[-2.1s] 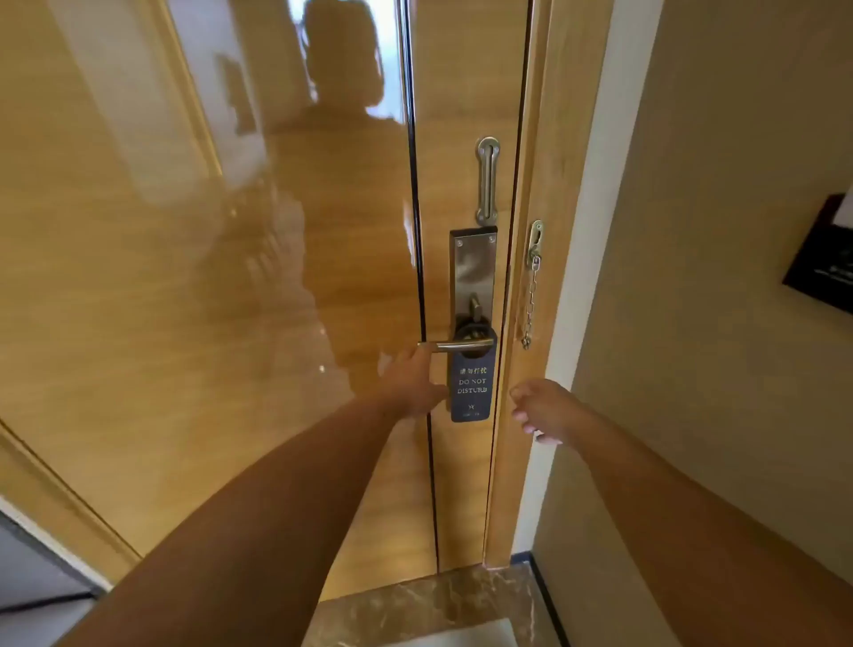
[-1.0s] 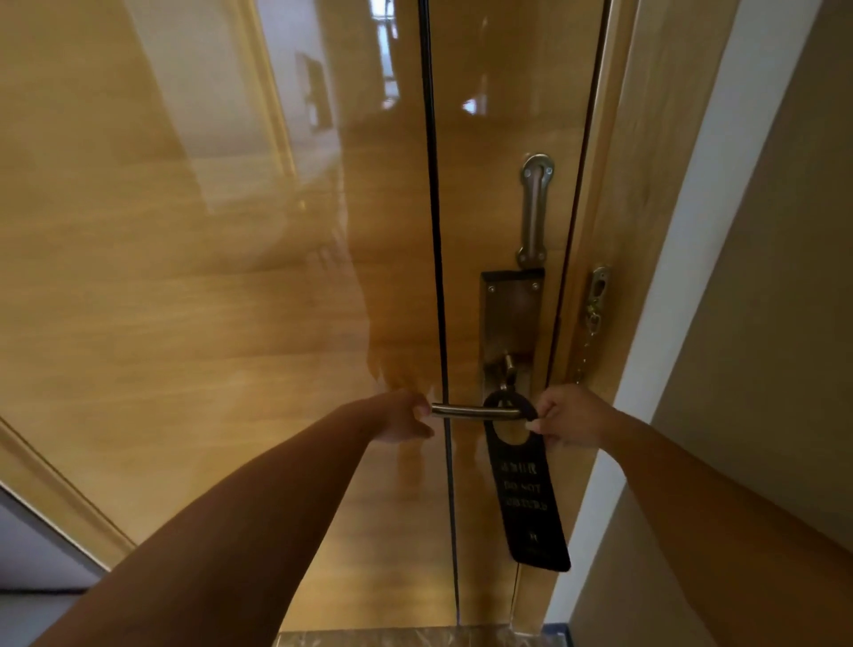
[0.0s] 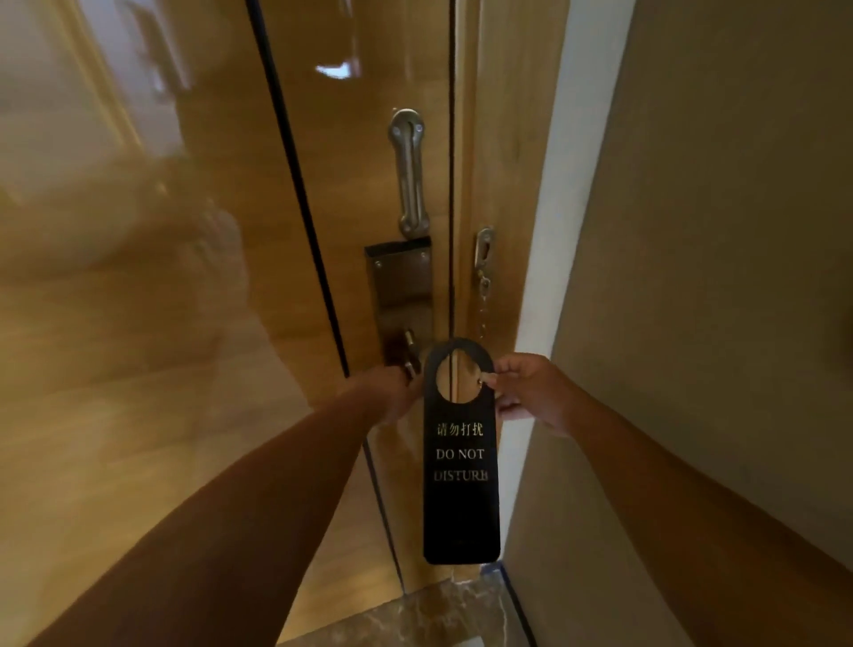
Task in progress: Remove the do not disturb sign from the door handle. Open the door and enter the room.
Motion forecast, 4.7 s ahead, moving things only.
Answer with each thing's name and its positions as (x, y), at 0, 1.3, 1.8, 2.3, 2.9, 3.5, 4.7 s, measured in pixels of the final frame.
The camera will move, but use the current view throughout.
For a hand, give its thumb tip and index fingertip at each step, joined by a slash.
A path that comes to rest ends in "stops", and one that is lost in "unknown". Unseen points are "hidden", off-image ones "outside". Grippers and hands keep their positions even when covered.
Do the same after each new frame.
black do not disturb sign: (461, 456) (538, 568) outside hidden hidden hidden hidden
glossy wooden door with lever handles: (240, 307) (221, 384) (115, 452) outside hidden hidden hidden
left hand: (420, 372)/(403, 399) (432, 485)/(449, 521) outside outside unknown
right hand: (483, 379)/(481, 380) (513, 439)/(497, 457) outside unknown

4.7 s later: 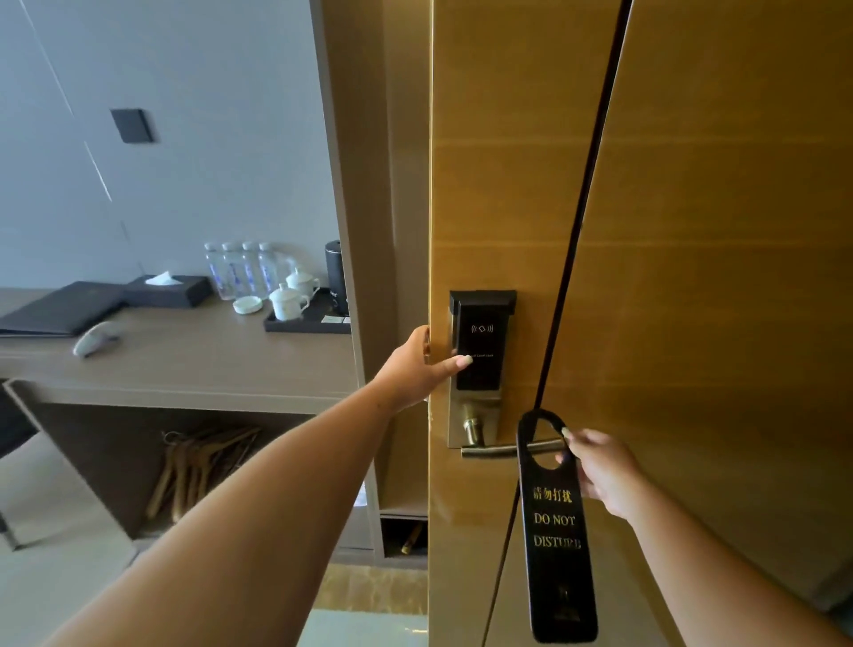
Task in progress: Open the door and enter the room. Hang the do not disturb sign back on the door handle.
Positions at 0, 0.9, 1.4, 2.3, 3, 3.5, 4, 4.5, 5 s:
black do not disturb sign: (556, 528) (455, 487) (470, 491) (455, 571) (455, 571) hidden hidden hidden hidden
glossy wooden door with lever handles: (626, 320) (590, 332) (598, 324) (635, 360) (818, 498) outside hidden hidden hidden
left hand: (474, 357)/(445, 335) (469, 357)/(438, 332) (472, 360)/(438, 334) (434, 476)/(445, 434) outside/(600, 637) outside outside outside unknown
right hand: (565, 432)/(559, 447) (490, 451)/(492, 453) (504, 450)/(507, 453) (586, 496)/(588, 485) outside outside unknown

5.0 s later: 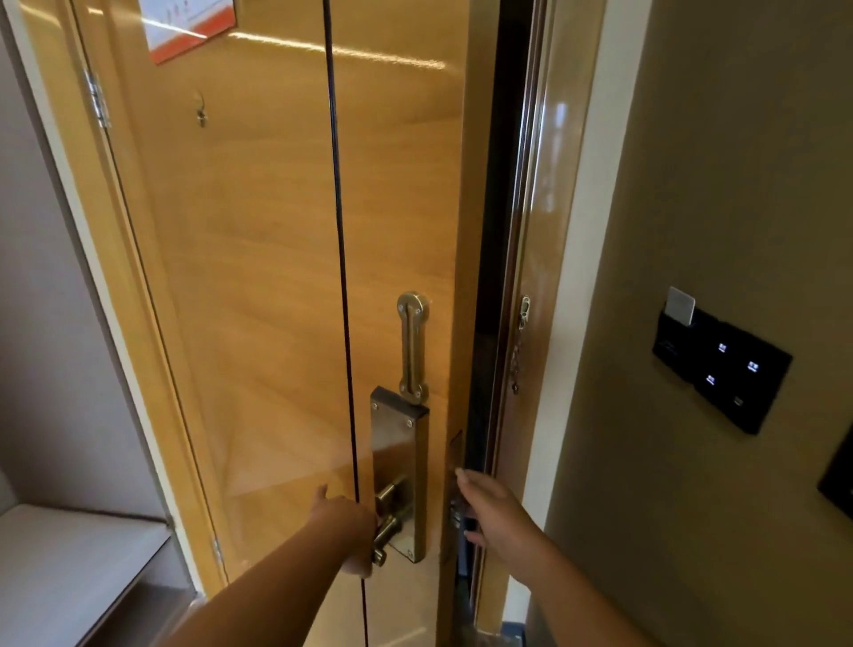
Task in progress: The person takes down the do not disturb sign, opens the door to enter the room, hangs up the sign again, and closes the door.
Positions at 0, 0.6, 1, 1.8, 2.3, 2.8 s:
glossy wooden door with lever handles: (307, 320) (344, 323) (372, 303) (395, 324) stops
left hand: (367, 561)/(362, 532) (433, 512)/(424, 506) (463, 456)/(451, 456) (492, 403)/(483, 408) (483, 402)/(480, 400) (480, 398)/(478, 394)
right hand: (459, 472)/(447, 473) (466, 428)/(474, 407) (474, 398)/(503, 385) (498, 405)/(493, 400) (499, 397)/(494, 389) (504, 401)/(498, 398)

